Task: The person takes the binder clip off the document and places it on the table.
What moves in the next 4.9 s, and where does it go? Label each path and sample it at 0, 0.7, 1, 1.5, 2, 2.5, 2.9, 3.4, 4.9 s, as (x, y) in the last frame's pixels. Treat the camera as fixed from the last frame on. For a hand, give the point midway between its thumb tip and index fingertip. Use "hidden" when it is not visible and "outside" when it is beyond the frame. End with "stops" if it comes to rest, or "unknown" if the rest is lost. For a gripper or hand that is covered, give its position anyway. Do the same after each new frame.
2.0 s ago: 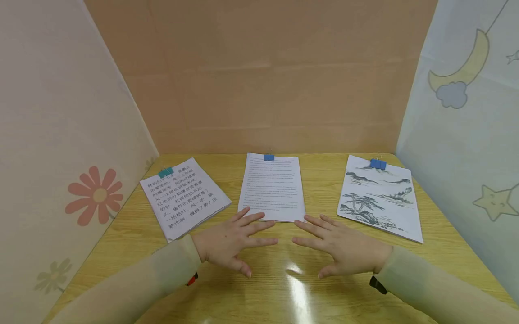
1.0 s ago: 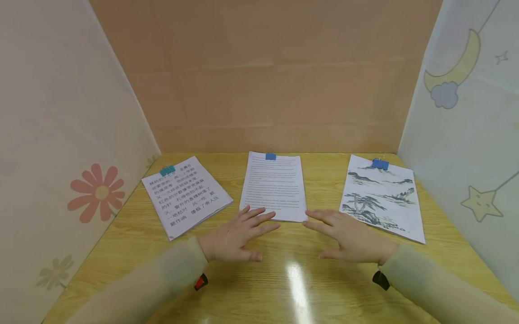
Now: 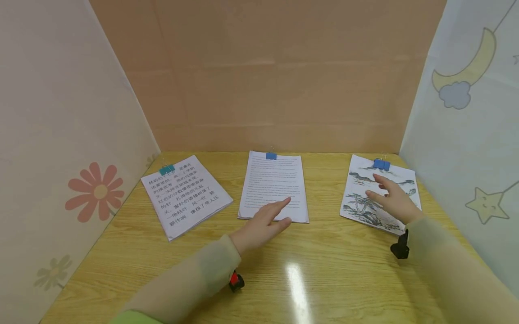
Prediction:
landscape painting document: (382, 197) (383, 197) (383, 197) (378, 197) (362, 205) (357, 218) (356, 225) (355, 236) (351, 245)
large blue binder clip: (382, 165) (382, 165) (382, 165) (378, 164) (362, 171) (355, 178) (354, 184) (355, 191) (353, 199)
left hand: (296, 211) (306, 212) (307, 214) (306, 214) (309, 213) (309, 212) (307, 213) (313, 210) (328, 187)
right hand: (377, 183) (412, 176) (409, 185) (403, 195) (386, 204) (378, 220) (377, 229) (378, 243) (374, 253)

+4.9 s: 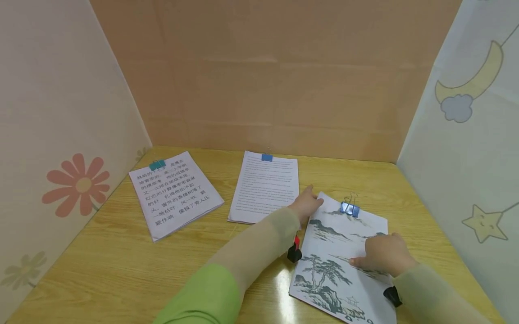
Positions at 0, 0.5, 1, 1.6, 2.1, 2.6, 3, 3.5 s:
landscape painting document: (345, 257) (343, 261) (342, 260) (331, 256) (300, 244) (277, 240) (276, 243) (273, 244)
large blue binder clip: (349, 209) (347, 212) (351, 212) (341, 200) (305, 188) (279, 183) stops
left hand: (323, 193) (330, 200) (336, 199) (321, 191) (283, 181) (256, 178) (252, 179) (250, 179)
right hand: (368, 266) (367, 272) (372, 266) (359, 241) (322, 214) (293, 176) (278, 168) (277, 170)

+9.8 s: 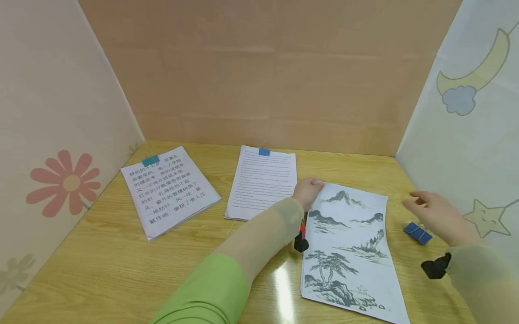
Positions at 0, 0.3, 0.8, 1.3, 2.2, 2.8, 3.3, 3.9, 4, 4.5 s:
landscape painting document: (349, 246) (349, 245) (350, 244) (353, 235) (363, 202) (365, 192) stops
small-print text document: (263, 182) (263, 182) (263, 182) (263, 182) (263, 182) (263, 182) (263, 182) (273, 185) (274, 186) (281, 203)
small blue binder clip: (264, 152) (264, 152) (264, 152) (264, 152) (264, 152) (264, 152) (264, 152) (265, 152) (265, 153) (269, 165)
left hand: (330, 184) (330, 185) (327, 183) (325, 179) (306, 188) (266, 183) (244, 168) (246, 177) (247, 179) (251, 190)
right hand: (401, 203) (343, 278) (337, 307) (338, 285) (347, 236) (350, 223) (354, 221) stops

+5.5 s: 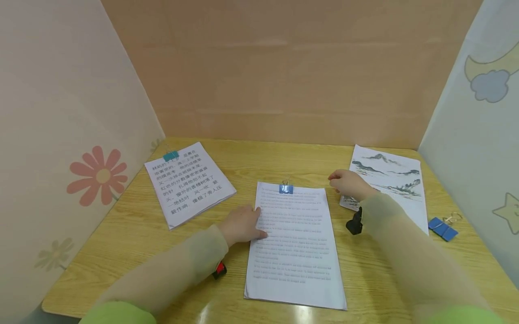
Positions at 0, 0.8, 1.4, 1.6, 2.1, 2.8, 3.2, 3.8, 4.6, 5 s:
small-print text document: (294, 239) (291, 249) (295, 239) (292, 232) (291, 227) (288, 225) (286, 224) (287, 219) stops
small blue binder clip: (285, 189) (283, 194) (283, 185) (282, 179) (281, 173) (277, 169) (275, 167) (278, 161) (282, 159) (283, 158)
left hand: (267, 225) (263, 233) (262, 216) (263, 201) (268, 174) (279, 152) (284, 149) (287, 145) stops
right hand: (335, 181) (315, 192) (315, 185) (315, 180) (315, 173) (314, 169) (312, 166) (318, 159) stops

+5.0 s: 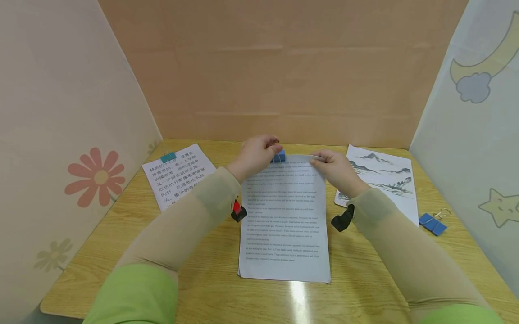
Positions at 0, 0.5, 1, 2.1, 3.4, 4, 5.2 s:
small-print text document: (285, 215) (285, 218) (289, 218) (299, 217) (297, 209) (298, 207) (296, 201)
small blue binder clip: (279, 157) (274, 153) (264, 165) (247, 205) (250, 213) stops
left hand: (285, 143) (281, 139) (271, 153) (254, 197) (256, 199) (266, 199) (294, 250)
right hand: (313, 159) (315, 161) (322, 163) (331, 166) (323, 166) (324, 167) (306, 232)

